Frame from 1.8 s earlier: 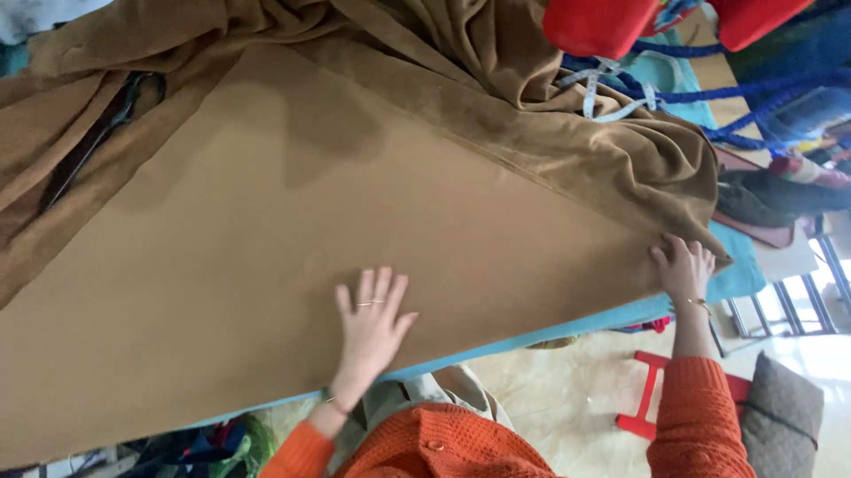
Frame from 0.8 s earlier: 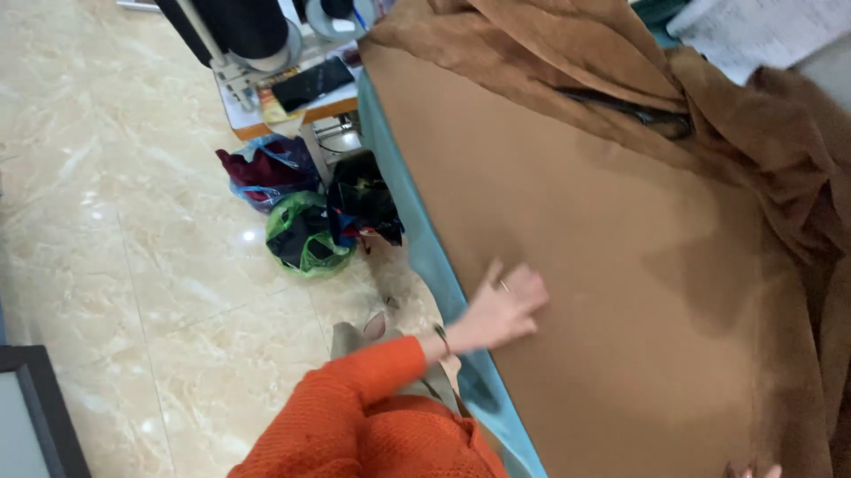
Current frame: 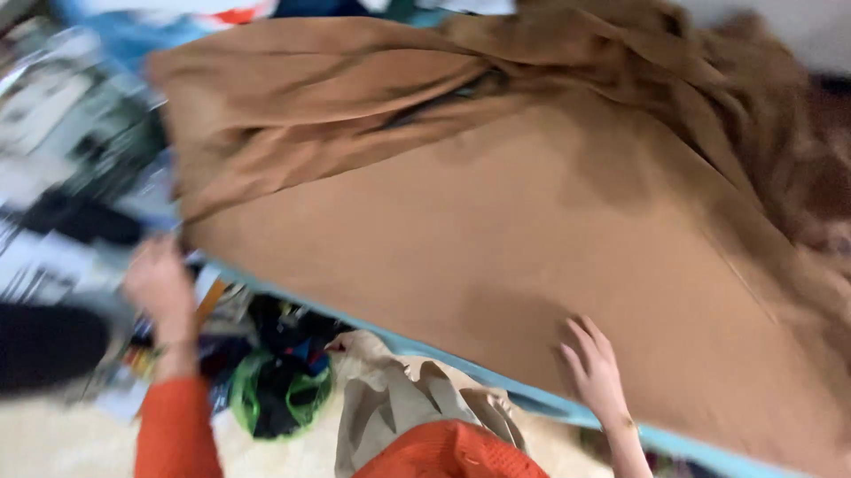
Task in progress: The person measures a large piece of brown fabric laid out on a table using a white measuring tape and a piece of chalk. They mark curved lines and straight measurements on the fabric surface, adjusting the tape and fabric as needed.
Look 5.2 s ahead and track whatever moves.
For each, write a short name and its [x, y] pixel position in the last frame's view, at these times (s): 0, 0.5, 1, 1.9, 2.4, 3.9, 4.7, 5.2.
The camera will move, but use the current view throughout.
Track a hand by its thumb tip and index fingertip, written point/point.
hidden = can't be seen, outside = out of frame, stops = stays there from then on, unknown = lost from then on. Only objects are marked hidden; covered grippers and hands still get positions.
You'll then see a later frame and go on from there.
white tailor's chalk: hidden hidden hidden [789, 426] [786, 455] [811, 370] [779, 422] [827, 415]
right hand: [566, 348]/[568, 323] [550, 351]/[551, 331] [548, 351]/[546, 329] [781, 430]/[770, 428] [780, 466]/[775, 458] [801, 373]/[798, 366] [769, 424]/[763, 427] [822, 420]/[814, 414]

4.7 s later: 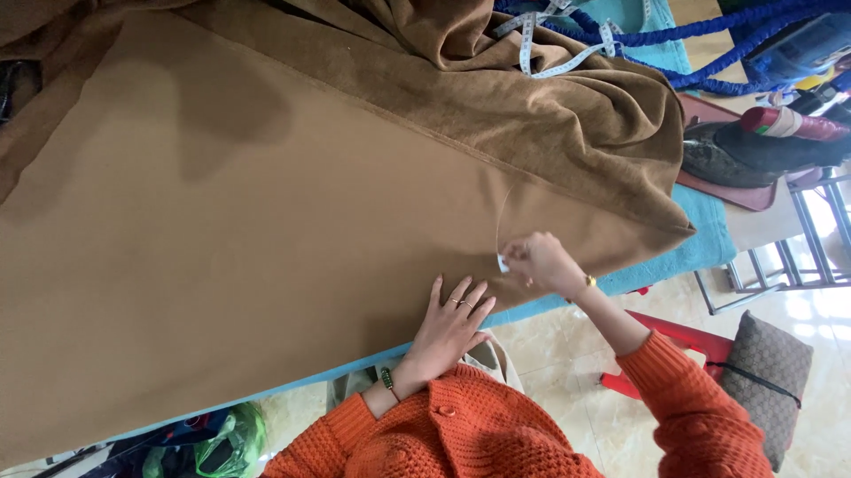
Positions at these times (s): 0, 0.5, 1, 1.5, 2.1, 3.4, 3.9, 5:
white tailor's chalk: [503, 263] [534, 230] [521, 213] [581, 172] [564, 167] stops
white measuring tape: [541, 49] [541, 49] [541, 49] [541, 49] [533, 41] [602, 209] [564, 236] [556, 220]
left hand: [488, 336]/[494, 301] [497, 331]/[504, 287] [504, 295]/[495, 248] [545, 315]/[554, 271] [526, 316]/[531, 271] [247, 202]/[260, 200] [224, 167]/[233, 165] [363, 134]/[358, 117]
right hand: [507, 264]/[505, 268] [545, 229]/[539, 228] [531, 214]/[529, 211] [590, 171]/[588, 169] [524, 70]/[536, 61] [651, 197]/[652, 214] [589, 215]/[592, 215] [501, 53]/[500, 46]

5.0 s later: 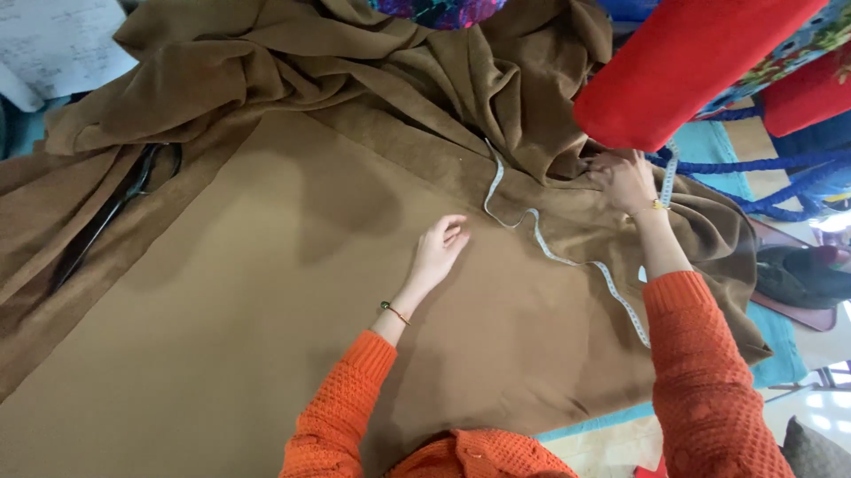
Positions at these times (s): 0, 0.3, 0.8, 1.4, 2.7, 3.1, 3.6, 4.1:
white measuring tape: [638, 325] [631, 317] [635, 321] [533, 275] [554, 278] [589, 278] [596, 282] [596, 281]
left hand: [468, 234]/[463, 217] [471, 243]/[470, 228] [473, 254]/[470, 238] [376, 206]/[378, 213] [347, 169]/[305, 151] [357, 174]/[307, 147] stops
right hand: [588, 170]/[586, 164] [590, 164]/[578, 149] [581, 157]/[585, 167] [501, 276]/[506, 275] [576, 289]/[575, 295] [601, 288]/[611, 293] [603, 291]/[611, 295] [605, 296]/[618, 297]

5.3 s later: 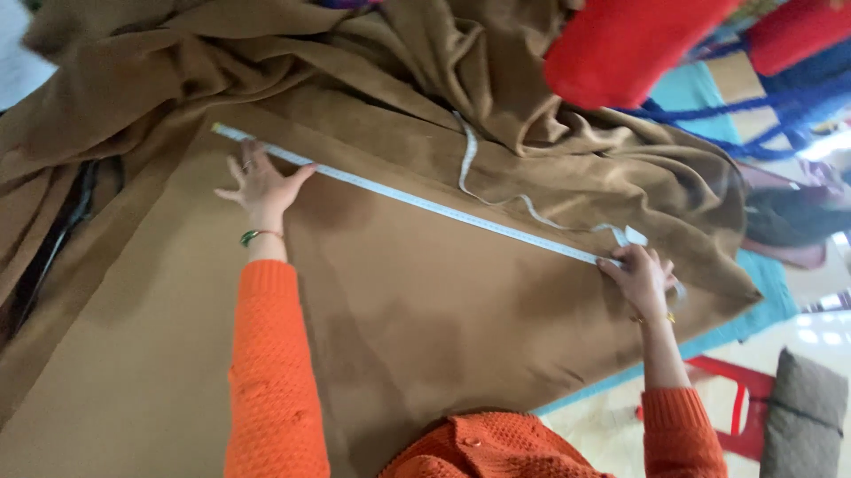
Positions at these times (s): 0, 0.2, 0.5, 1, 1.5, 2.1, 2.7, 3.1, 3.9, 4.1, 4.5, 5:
white tailor's chalk: [636, 236] [636, 236] [636, 236] [633, 236] [618, 253] [587, 267] [637, 358] [676, 365] [694, 290] [607, 305] [623, 218] [629, 354]
white measuring tape: [585, 258] [586, 258] [585, 257] [597, 260] [593, 260] [575, 255] [574, 260] [461, 206] [441, 246] stops
left hand: [315, 167]/[259, 146] [353, 179]/[315, 157] [565, 283]/[579, 258] [585, 286]/[590, 264] [586, 284]/[590, 265] [583, 286]/[588, 266] [572, 265]/[572, 255] [407, 223]/[402, 223] [597, 432]/[615, 377] [595, 431]/[614, 377] [603, 421]/[612, 370] [602, 377]/[603, 338]
right hand: [598, 262]/[616, 255] [597, 262]/[617, 255] [598, 266]/[618, 256] [641, 242]/[649, 238] [627, 250]/[629, 246] [591, 265]/[592, 262] [640, 354]/[632, 346] [687, 361]/[683, 360] [693, 293]/[696, 286] [619, 302]/[612, 297] [634, 217]/[624, 215] [638, 349]/[629, 336]

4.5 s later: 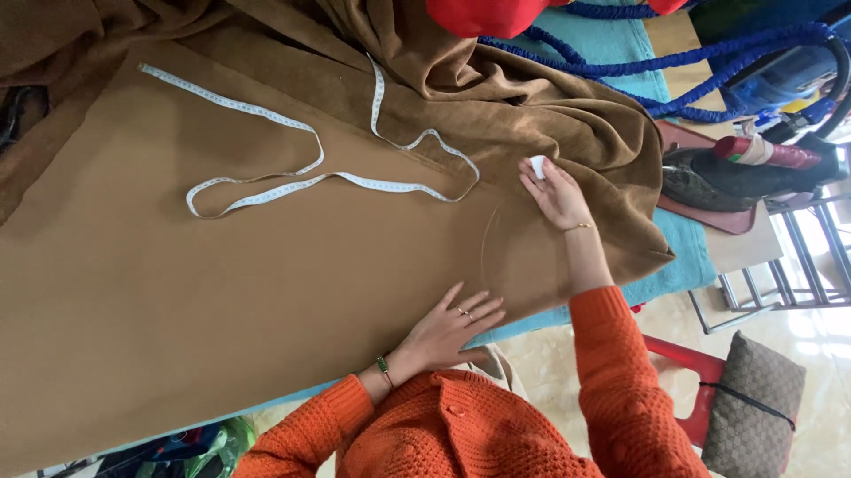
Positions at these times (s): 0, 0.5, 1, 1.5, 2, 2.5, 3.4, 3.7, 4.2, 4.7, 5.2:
white tailor's chalk: [537, 166] [528, 297] [503, 316] [496, 325] [493, 248] [490, 266] [502, 217] [562, 197] [493, 277] [498, 222] [513, 211]
left hand: [490, 357]/[503, 308] [496, 316]/[501, 280] [471, 352]/[484, 329] [473, 352]/[484, 332] [473, 352]/[486, 331] [471, 356]/[487, 331] [486, 275]/[486, 235] [512, 234]/[512, 194] [483, 296]/[478, 251] [487, 315]/[481, 263] [484, 274]/[487, 237]
right hand: [543, 164]/[535, 162] [532, 291]/[527, 278] [504, 320]/[499, 316] [501, 331]/[498, 329] [500, 261]/[495, 256] [497, 268]/[493, 265] [508, 217]/[506, 210] [567, 201]/[568, 194] [499, 277]/[493, 274] [508, 223]/[500, 214] [515, 212]/[517, 201]

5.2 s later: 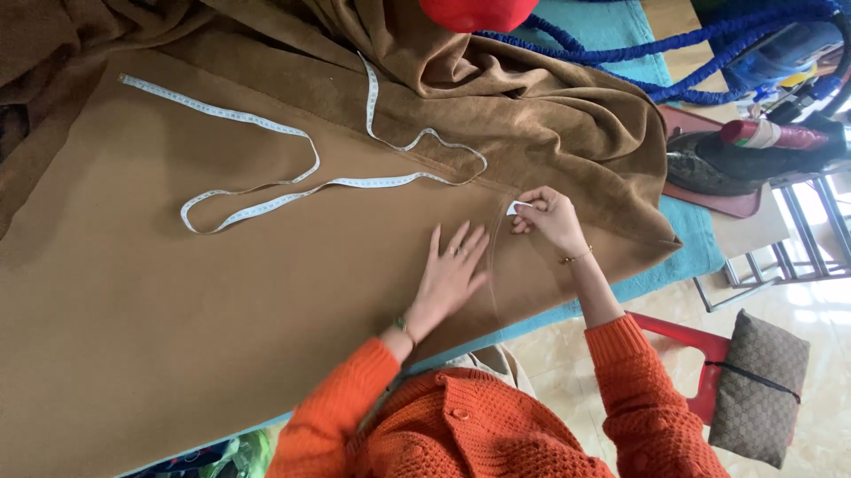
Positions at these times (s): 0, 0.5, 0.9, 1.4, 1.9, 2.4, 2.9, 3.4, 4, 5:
white tailor's chalk: [515, 208] [499, 227] [511, 330] [495, 281] [512, 329] [569, 185] [577, 230] [581, 199] [560, 171] [560, 171]
white measuring tape: [332, 182] [332, 182] [332, 182] [332, 182] [332, 182] [332, 182] [332, 182] [332, 182] [333, 186] [382, 354]
left hand: [489, 275]/[490, 237] [494, 218]/[507, 194] [496, 220]/[508, 193] [484, 276]/[491, 242] [490, 282]/[492, 248] [505, 318]/[502, 273] [507, 245]/[492, 203] [589, 345]/[597, 304] [489, 346]/[471, 306] [431, 407]/[403, 379]
right hand: [517, 209]/[519, 197] [508, 227]/[501, 220] [513, 329]/[508, 329] [499, 283]/[492, 279] [518, 334]/[513, 338] [571, 185]/[569, 185] [585, 231]/[580, 229] [595, 198]/[590, 196] [466, 181]/[459, 165] [441, 349]/[439, 345]

